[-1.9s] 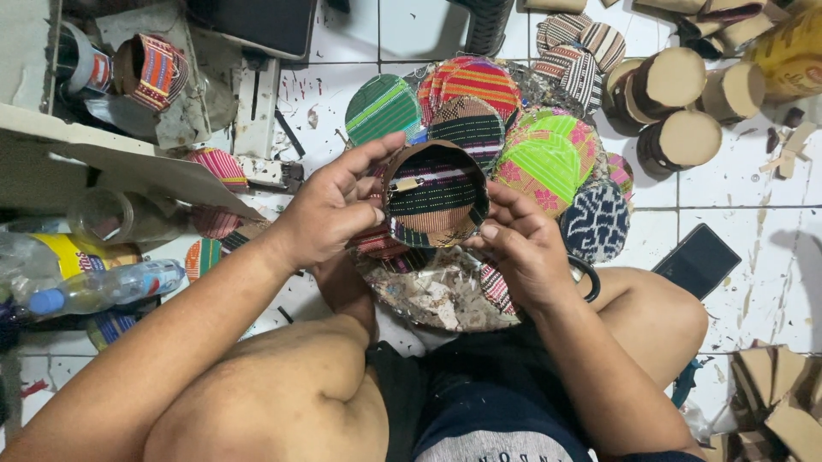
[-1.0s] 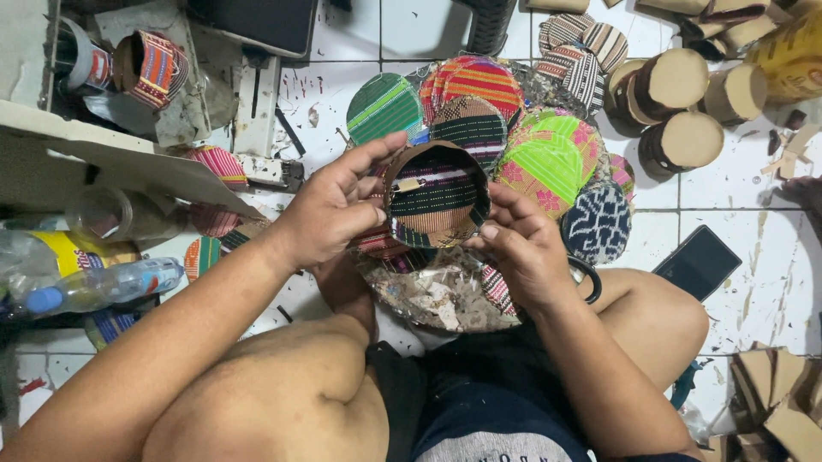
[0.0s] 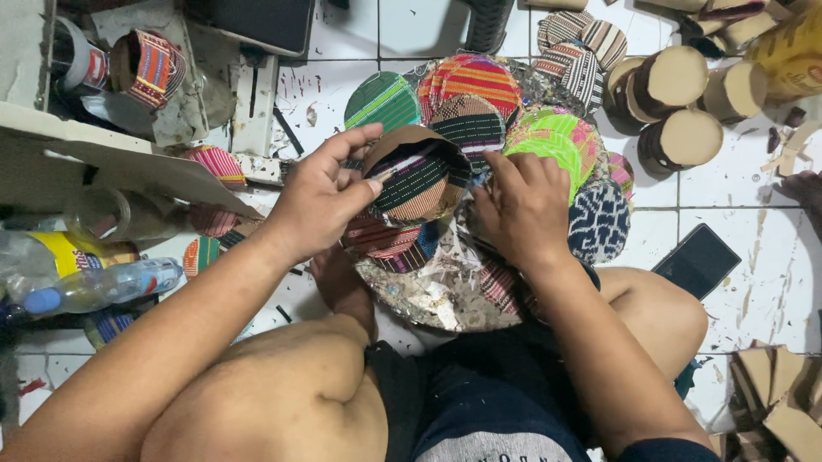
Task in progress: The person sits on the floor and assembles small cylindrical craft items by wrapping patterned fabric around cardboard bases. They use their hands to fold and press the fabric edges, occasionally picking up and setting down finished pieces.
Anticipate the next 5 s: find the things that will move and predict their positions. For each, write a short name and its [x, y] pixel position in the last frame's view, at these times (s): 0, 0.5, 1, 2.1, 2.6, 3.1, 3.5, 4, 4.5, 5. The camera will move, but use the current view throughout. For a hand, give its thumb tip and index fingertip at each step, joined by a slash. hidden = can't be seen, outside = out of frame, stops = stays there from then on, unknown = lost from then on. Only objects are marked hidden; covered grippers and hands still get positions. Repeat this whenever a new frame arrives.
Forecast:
round tan shell with striped fabric lining: [416, 175] [395, 153] [382, 184] [376, 176] [388, 193] [390, 211] [380, 238] [383, 261] [395, 258] [422, 269]
black and brown striped fabric disc with tan backing: [469, 130] [476, 149] [508, 194] [487, 212] [488, 227] [469, 229] [459, 229] [457, 234] [437, 237] [429, 243]
left hand: [372, 189]/[378, 131] [364, 180]/[353, 112] [405, 192]/[390, 203] [379, 189]/[359, 165] [382, 249]/[401, 162] [391, 193]/[395, 184] [382, 225]/[406, 193] [396, 277]/[392, 229] [414, 290]/[394, 251] [417, 260]/[400, 266]
right hand: [479, 193]/[488, 154] [505, 166]/[500, 150] [536, 186]/[563, 155] [506, 210]/[528, 183] [486, 222]/[495, 199] [486, 221]/[493, 189] [477, 222]/[478, 204] [469, 226]/[463, 212] [441, 248]/[422, 228] [442, 267]/[442, 262]

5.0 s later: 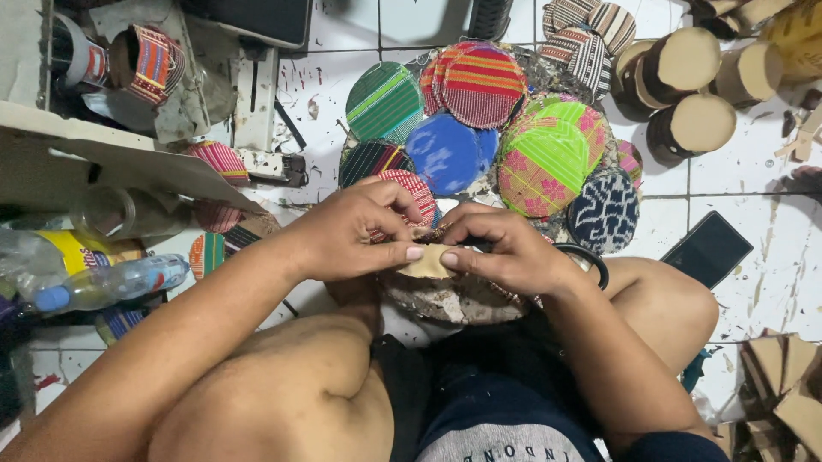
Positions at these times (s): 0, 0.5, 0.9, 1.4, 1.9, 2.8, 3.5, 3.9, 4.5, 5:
round tan shell with striped fabric lining: [424, 262] [422, 264] [420, 266] [414, 266] [434, 296] [430, 257] stops
black and brown striped fabric disc with tan backing: [430, 236] [431, 233] [430, 233] [424, 218] [424, 233] [431, 222] [429, 225] [430, 226] [432, 229] [432, 234]
left hand: [418, 253]/[402, 259] [407, 255]/[412, 254] [413, 251]/[418, 246] [404, 226]/[410, 228] [397, 229]/[417, 241] [419, 239]/[416, 232] [413, 236]/[413, 233] [413, 233]/[412, 231] [418, 237]/[416, 239] [418, 240]/[414, 242]
right hand: [444, 260]/[444, 255] [441, 254]/[445, 250] [443, 255]/[446, 255] [442, 265]/[446, 258] [454, 287]/[453, 292] [445, 235]/[448, 236] [440, 234]/[446, 229] [440, 234]/[449, 231] [437, 232]/[434, 226] [434, 237]/[432, 234]

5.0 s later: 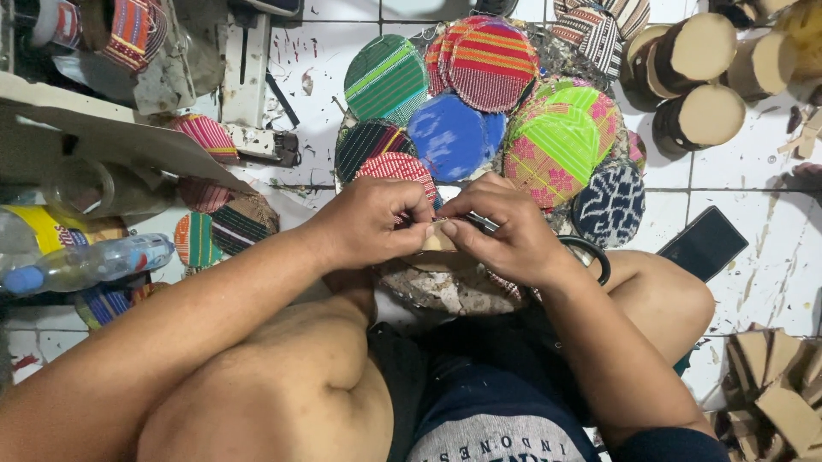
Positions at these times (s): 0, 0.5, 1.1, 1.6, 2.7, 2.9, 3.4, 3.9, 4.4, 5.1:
round tan shell with striped fabric lining: [439, 249] [438, 249] [439, 242] [443, 229] [440, 255] [442, 253] [441, 253] [441, 255] stops
black and brown striped fabric disc with tan backing: [441, 219] hidden hidden [442, 193] [440, 246] [442, 245] [441, 247] [441, 249] [442, 251] [445, 254]
left hand: [425, 226]/[421, 228] [425, 228]/[422, 224] [440, 221]/[445, 222] [433, 230]/[429, 210] [438, 225]/[442, 223] [434, 228]/[438, 214] [432, 224]/[435, 210] [432, 218]/[436, 213] stops
right hand: [442, 223]/[440, 220] [440, 219]/[440, 223] [452, 223]/[448, 220] [460, 233]/[457, 227] [467, 229]/[460, 217] [468, 229]/[463, 210] [463, 230]/[463, 222] [460, 220]/[462, 218] [457, 218]/[465, 218] [462, 222]/[475, 224]

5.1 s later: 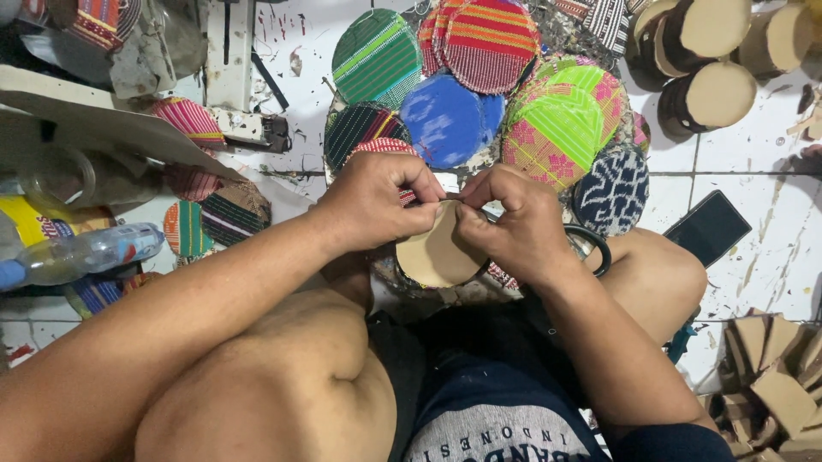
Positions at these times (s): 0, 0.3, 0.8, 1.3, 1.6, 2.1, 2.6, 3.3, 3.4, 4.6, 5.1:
round tan shell with striped fabric lining: [441, 248] [440, 247] [439, 250] [436, 251] [415, 209] [418, 226] [420, 211] [423, 208] [425, 208] [424, 235] [418, 239]
black and brown striped fabric disc with tan backing: [441, 243] [440, 242] [439, 245] [436, 247] [415, 204] [418, 222] [420, 206] [423, 205] [425, 205] [424, 232] [418, 237]
left hand: [433, 209]/[434, 203] [431, 207]/[431, 204] [435, 211]/[421, 206] [442, 210]/[431, 203] [377, 184]/[384, 153] [388, 208]/[389, 191] [379, 199]/[382, 189] [407, 202]/[419, 151] [405, 202]/[420, 154] [408, 214]/[424, 188] [408, 209]/[424, 181]
right hand: [458, 208]/[471, 210] [459, 208]/[473, 212] [469, 210]/[486, 198] [449, 213]/[451, 212] [481, 187]/[483, 166] [449, 212]/[461, 198] [462, 211]/[465, 193] [460, 192]/[459, 171] [453, 197]/[458, 170] [431, 200]/[439, 188] [431, 207]/[445, 220]

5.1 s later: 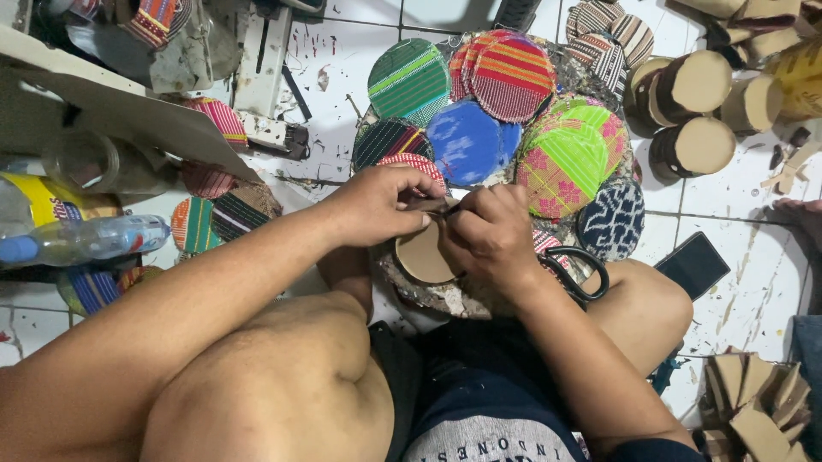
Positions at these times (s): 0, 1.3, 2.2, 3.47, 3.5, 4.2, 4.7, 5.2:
round tan shell with striped fabric lining: [430, 249] [426, 246] [410, 241] [412, 240] [412, 240] [412, 245] [414, 245] [417, 250]
black and brown striped fabric disc with tan backing: [430, 246] [426, 244] [410, 237] [412, 235] [412, 235] [412, 242] [414, 242] [417, 247]
left hand: [424, 220]/[440, 196] [402, 233]/[401, 210] [390, 210]/[391, 204] [396, 207]/[397, 201] [396, 206]/[397, 201] [405, 208]/[402, 204] [406, 207]/[404, 203] [410, 213]/[407, 211]
right hand: [445, 220]/[458, 232] [429, 221]/[436, 216] [418, 222]/[428, 225] [423, 204]/[431, 201] [423, 204]/[432, 201] [418, 218]/[435, 206] [428, 208]/[436, 209] [422, 218]/[436, 212]

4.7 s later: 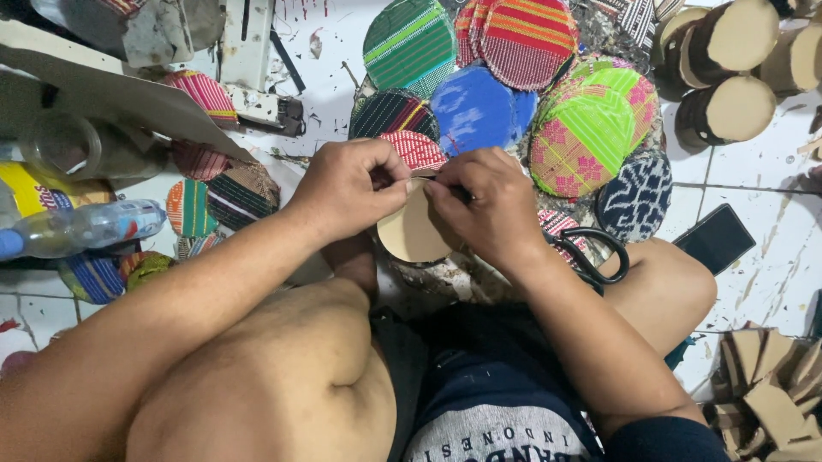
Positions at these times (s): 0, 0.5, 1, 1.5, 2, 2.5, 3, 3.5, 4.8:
right hand: [430, 185]/[439, 185] [424, 196]/[439, 189] [436, 203]/[448, 188] [442, 199]/[444, 194] [436, 193]/[436, 185] [436, 189]/[436, 181] [431, 188]/[436, 162] [429, 199]/[442, 184] [431, 190]/[438, 186]

